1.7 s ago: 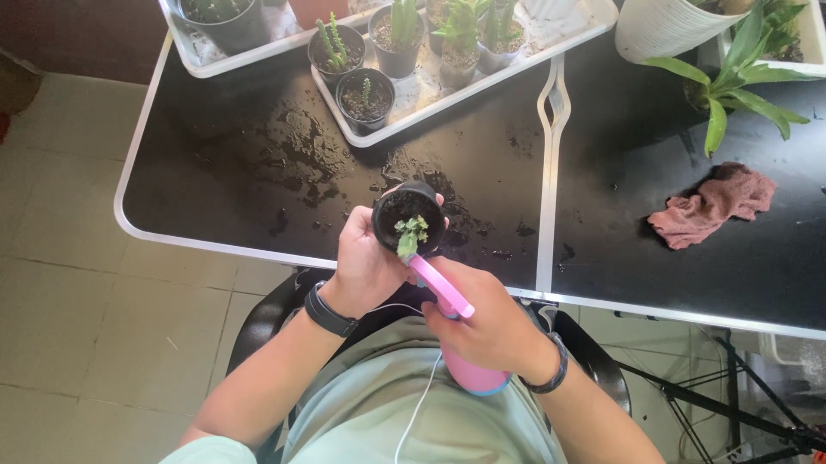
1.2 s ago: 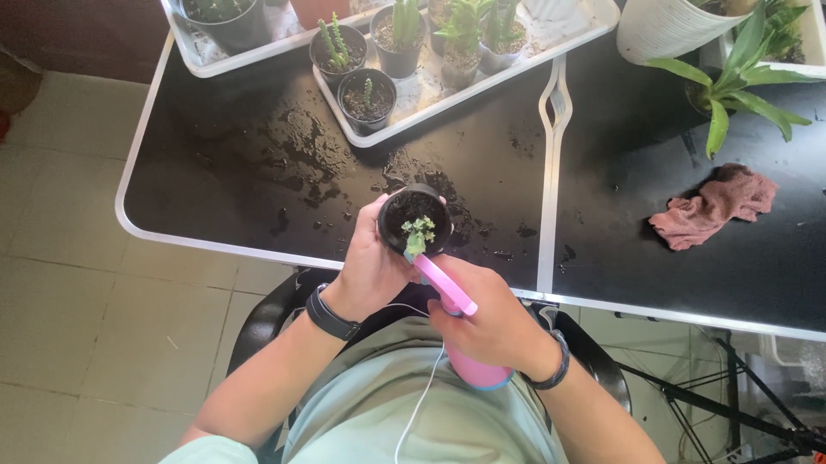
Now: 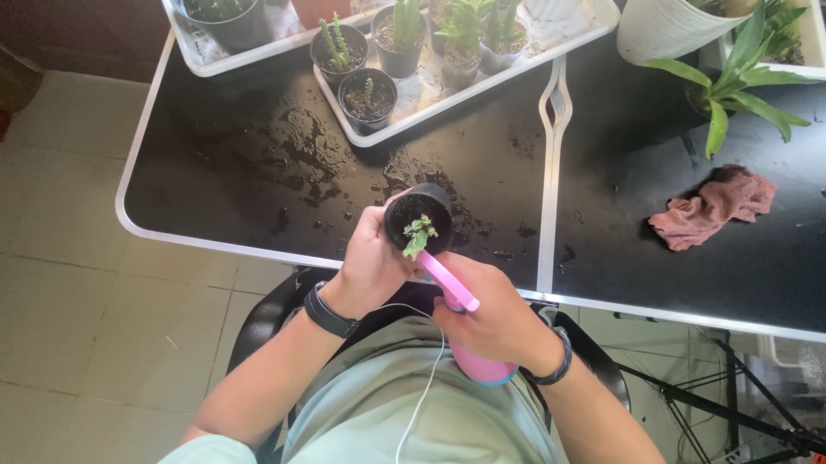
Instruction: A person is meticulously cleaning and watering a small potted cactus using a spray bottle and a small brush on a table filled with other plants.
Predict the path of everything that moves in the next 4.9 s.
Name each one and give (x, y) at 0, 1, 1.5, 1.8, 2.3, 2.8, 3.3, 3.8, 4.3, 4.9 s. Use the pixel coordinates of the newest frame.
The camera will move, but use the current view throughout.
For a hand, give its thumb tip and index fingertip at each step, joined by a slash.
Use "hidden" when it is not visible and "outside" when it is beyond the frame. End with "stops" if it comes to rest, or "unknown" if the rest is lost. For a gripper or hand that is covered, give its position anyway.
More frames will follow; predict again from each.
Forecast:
left hand: (390, 212)/(415, 197) (374, 190)/(418, 183) (384, 194)/(418, 184) (377, 193)/(417, 186) (391, 208)/(415, 186) (394, 211)/(418, 176) (388, 199)/(416, 174) (390, 200)/(420, 176) (389, 207)/(415, 176) (383, 201)/(422, 175)

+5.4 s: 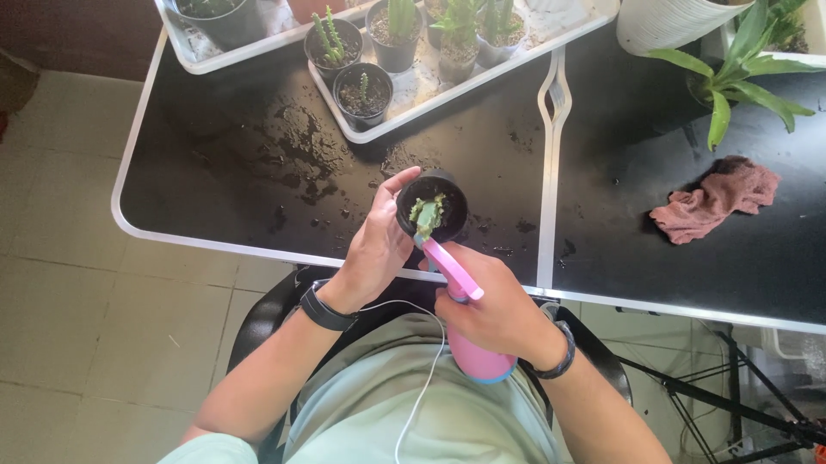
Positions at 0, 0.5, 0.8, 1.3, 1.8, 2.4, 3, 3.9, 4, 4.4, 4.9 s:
left hand: (392, 203)/(417, 170) (392, 203)/(418, 173) (390, 200)/(421, 166) (396, 207)/(422, 168) (397, 206)/(418, 173) (392, 204)/(419, 172) (397, 200)/(425, 168) (410, 204)/(423, 168) (409, 206)/(422, 168) (389, 195)/(419, 164) (396, 200)/(418, 177)
right hand: (445, 296)/(426, 265) (448, 295)/(427, 264) (447, 296)/(429, 260) (444, 293)/(428, 256) (446, 296)/(428, 260) (447, 293)/(425, 259) (448, 290)/(430, 248) (451, 290)/(435, 257) stops

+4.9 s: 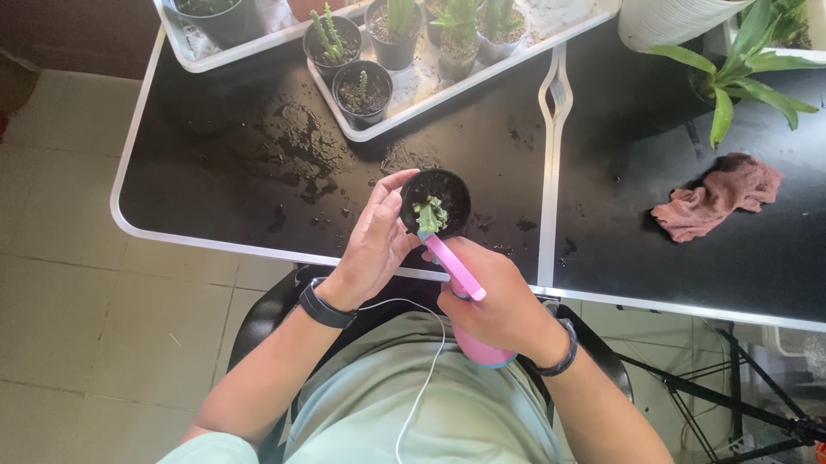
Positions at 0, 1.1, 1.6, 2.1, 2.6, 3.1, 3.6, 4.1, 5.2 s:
right hand: (447, 293)/(430, 256) (443, 291)/(427, 250) (445, 290)/(423, 255) (447, 279)/(431, 245) (445, 283)/(427, 249) (446, 293)/(428, 243) (444, 287)/(430, 258) (443, 296)/(424, 267) (441, 296)/(427, 281)

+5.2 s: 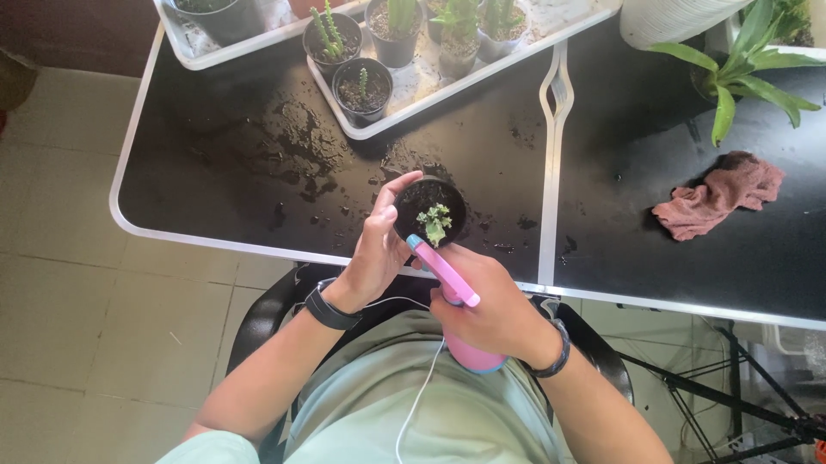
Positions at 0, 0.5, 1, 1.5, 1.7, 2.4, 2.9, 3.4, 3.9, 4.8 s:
small cactus in black pot: (430, 211) (429, 207) (439, 198) (436, 196) (438, 197) (429, 205) (440, 192) stops
pink spray bottle: (462, 313) (463, 310) (466, 307) (466, 308) (466, 307) (467, 311) (474, 304) stops
left hand: (387, 209)/(415, 174) (385, 196)/(423, 175) (401, 206)/(425, 168) (396, 205)/(418, 177) (399, 209)/(416, 176) (391, 208)/(418, 167) (401, 201)/(419, 162) (414, 215)/(425, 166) (421, 223)/(409, 160) (423, 227)/(407, 159)
right hand: (441, 295)/(427, 279) (440, 287)/(425, 271) (441, 284)/(425, 261) (440, 284)/(426, 264) (440, 283)/(428, 265) (439, 285)/(426, 266) (446, 283)/(438, 258) (446, 286)/(432, 253) (453, 283)/(440, 262) (448, 275)/(435, 251)

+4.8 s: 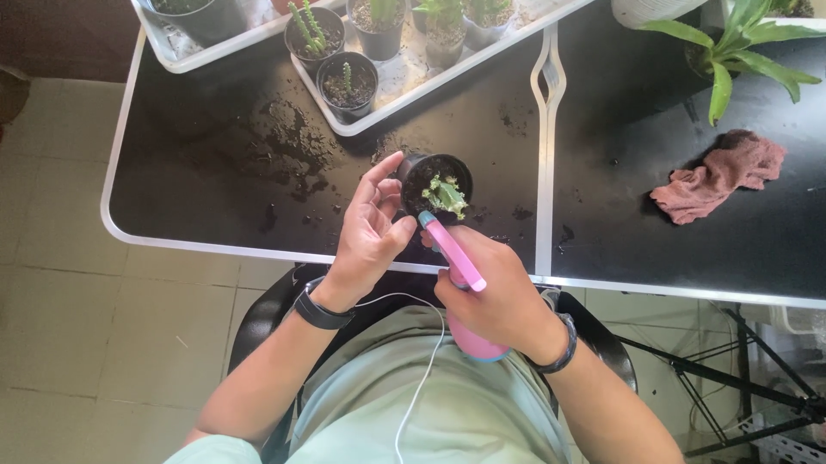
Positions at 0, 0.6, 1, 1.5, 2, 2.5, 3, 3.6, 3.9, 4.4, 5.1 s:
small cactus in black pot: (436, 188) (437, 191) (437, 189) (432, 185) (431, 186) (430, 193) (427, 196) (421, 203) (423, 202) (422, 204) (419, 211)
pink spray bottle: (470, 296) (473, 298) (474, 298) (485, 290) (486, 292) (489, 294) (492, 294) (492, 298) (490, 300) (495, 303) (506, 296)
left hand: (414, 223)/(396, 154) (411, 220)/(395, 152) (411, 218)/(397, 150) (407, 215)/(392, 151) (406, 214)/(393, 152) (398, 211)/(392, 152) (393, 208)/(392, 151) (387, 198)/(399, 146) stops
right hand: (441, 271)/(427, 247) (447, 275)/(427, 241) (447, 274)/(429, 240) (459, 264)/(444, 240) (459, 268)/(444, 244) (463, 268)/(446, 247) (464, 273)/(448, 247) (465, 280)/(442, 247) (459, 284)/(442, 252) (464, 284)/(443, 247) (476, 279)/(449, 247)

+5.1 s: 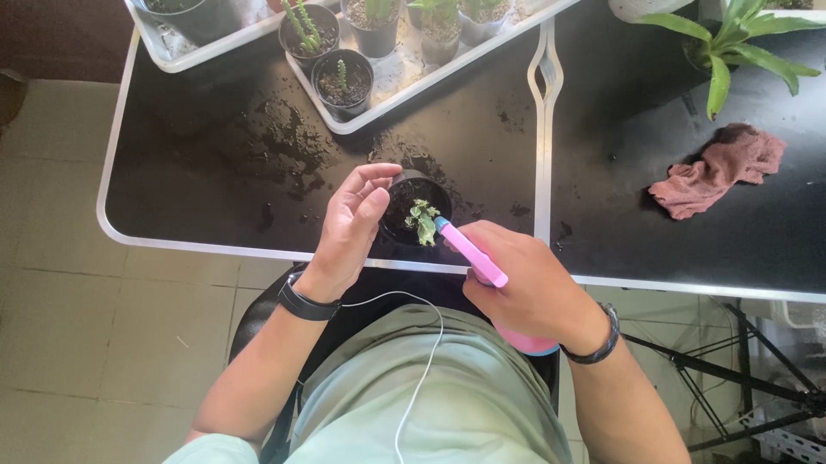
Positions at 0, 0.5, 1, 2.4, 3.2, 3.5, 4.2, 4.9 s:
small cactus in black pot: (416, 209) (410, 205) (414, 187) (412, 196) (408, 215) stops
pink spray bottle: (503, 294) (501, 284) (497, 285) (501, 294) (502, 295) (503, 298) (532, 287) (527, 288)
right hand: (473, 277)/(446, 245) (473, 276)/(450, 229) (466, 278)/(448, 235) (470, 269)/(450, 239) (468, 280)/(449, 246) (467, 279)/(447, 248) (495, 279)/(483, 273) (494, 274)/(468, 256)

